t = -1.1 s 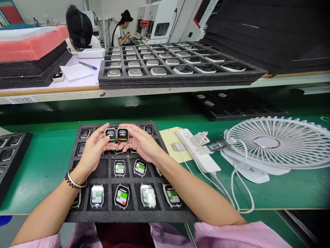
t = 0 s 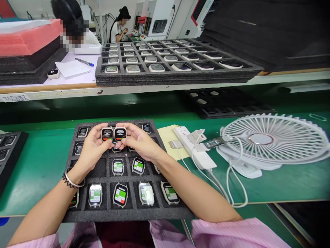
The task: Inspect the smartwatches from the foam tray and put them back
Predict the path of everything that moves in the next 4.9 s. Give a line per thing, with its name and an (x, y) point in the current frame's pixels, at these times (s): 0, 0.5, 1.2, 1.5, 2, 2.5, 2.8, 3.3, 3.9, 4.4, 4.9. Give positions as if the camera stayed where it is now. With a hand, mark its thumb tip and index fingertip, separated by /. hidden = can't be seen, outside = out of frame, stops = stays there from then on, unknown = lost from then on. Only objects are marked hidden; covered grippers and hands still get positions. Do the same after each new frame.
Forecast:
silver square smartwatch: (107, 134) (111, 135) (111, 136) (110, 135) (104, 122) hidden hidden hidden (103, 130) (107, 134) (108, 134)
silver square smartwatch: (120, 133) (123, 132) (124, 133) (123, 132) (120, 121) hidden hidden hidden (118, 129) (121, 132) (120, 132)
left hand: (114, 140)/(108, 125) (112, 139)/(110, 126) (111, 139)/(111, 127) (111, 139)/(110, 126) (106, 125)/(104, 109) unknown
right hand: (121, 142)/(117, 127) (122, 139)/(119, 126) (122, 141)/(120, 127) (122, 140)/(119, 126) (121, 109)/(116, 110) unknown

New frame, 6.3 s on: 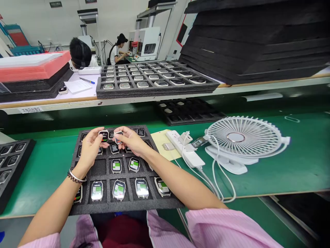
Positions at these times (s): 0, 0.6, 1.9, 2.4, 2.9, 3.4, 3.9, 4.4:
silver square smartwatch: (104, 136) (87, 152) (81, 166) stops
silver square smartwatch: (119, 136) (107, 152) hidden (99, 166) stops
silver square smartwatch: (117, 165) (117, 165) (118, 162) (113, 148) (108, 134) (107, 138) stops
silver square smartwatch: (134, 164) (134, 164) (131, 163) (131, 115) (119, 128) (120, 132) stops
left hand: (105, 134)/(103, 129) (92, 160)/(90, 146) (114, 165)/(117, 159) unknown
right hand: (113, 135)/(114, 132) (106, 162)/(101, 149) (133, 171)/(134, 161) (135, 125)/(126, 111) (121, 135)/(116, 122) (117, 137)/(117, 127) (118, 136)/(118, 128) (119, 130)/(119, 128)

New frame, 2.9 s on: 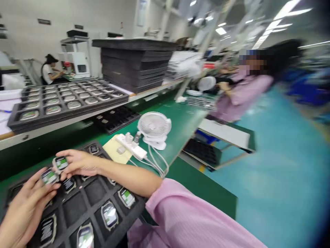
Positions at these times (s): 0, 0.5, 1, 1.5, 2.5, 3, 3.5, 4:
silver square smartwatch: (50, 177) (46, 185) (47, 186) (49, 186) (46, 187) (47, 185) hidden (7, 208)
silver square smartwatch: (61, 164) (64, 168) (64, 170) (64, 169) (62, 171) (63, 171) (53, 173) outside
left hand: (56, 180)/(50, 170) (54, 185)/(48, 176) (48, 185)/(47, 176) (51, 190)/(49, 177) (49, 186)/(48, 178) (51, 187)/(49, 176) unknown
right hand: (64, 174)/(57, 156) (62, 176)/(61, 161) (62, 175)/(62, 163) (61, 167)/(64, 163) (62, 176)/(62, 165) (66, 178)/(62, 165) (56, 182)/(53, 163) outside

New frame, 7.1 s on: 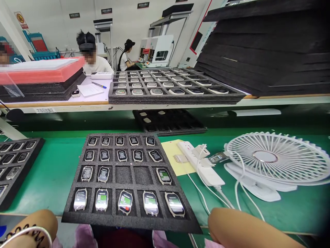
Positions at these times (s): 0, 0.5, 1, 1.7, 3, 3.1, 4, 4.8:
silver square smartwatch: hidden hidden (107, 138) (115, 142) (116, 142) (116, 142) (111, 86) outside
silver square smartwatch: hidden hidden (177, 122) (128, 142) (130, 143) (130, 142) (133, 83) outside

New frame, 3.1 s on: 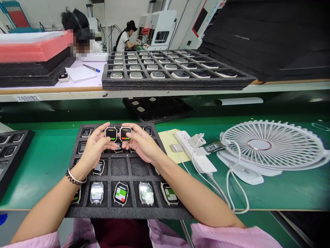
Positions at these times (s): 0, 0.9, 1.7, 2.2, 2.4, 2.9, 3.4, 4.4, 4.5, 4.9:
silver square smartwatch: (111, 134) (101, 62) hidden (109, 55) (109, 119) (111, 130) (112, 133) (110, 129) (104, 126) (102, 125)
silver square smartwatch: (125, 134) (130, 55) hidden (143, 53) (125, 118) (124, 129) (125, 131) (124, 128) (129, 126) (135, 126)
left hand: (113, 137)/(110, 124) (113, 81)/(98, 36) unknown
right hand: (125, 134)/(123, 126) (135, 69)/(126, 35) unknown

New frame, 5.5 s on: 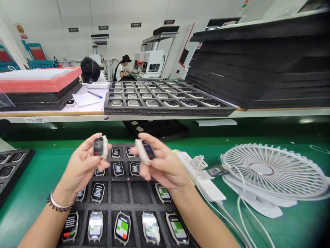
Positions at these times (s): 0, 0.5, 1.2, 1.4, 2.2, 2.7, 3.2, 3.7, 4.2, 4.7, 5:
silver square smartwatch: (101, 147) (109, 154) (112, 155) (112, 155) (112, 157) (110, 158) (110, 157) (111, 156) (109, 157) (110, 156) (111, 155)
silver square smartwatch: (145, 151) (122, 157) (123, 156) (123, 157) (123, 158) (123, 160) (122, 158) (122, 157) (124, 160) (123, 158) (124, 157)
left hand: (102, 158)/(99, 137) (115, 160)/(109, 144) (114, 159)/(112, 147) (113, 159)/(112, 147) (114, 160)/(112, 149) (116, 158)/(112, 151) (115, 159)/(112, 149) (116, 162)/(112, 147) (116, 158)/(112, 150) (116, 161)/(112, 147) (117, 163)/(112, 147)
right hand: (147, 160)/(137, 136) (121, 165)/(119, 148) (123, 162)/(121, 148) (123, 161)/(121, 149) (125, 165)/(121, 151) (121, 157)/(121, 153) (122, 161)/(120, 152) (121, 166)/(121, 151) (120, 159)/(121, 154) (121, 165)/(122, 152) (121, 164)/(122, 152)

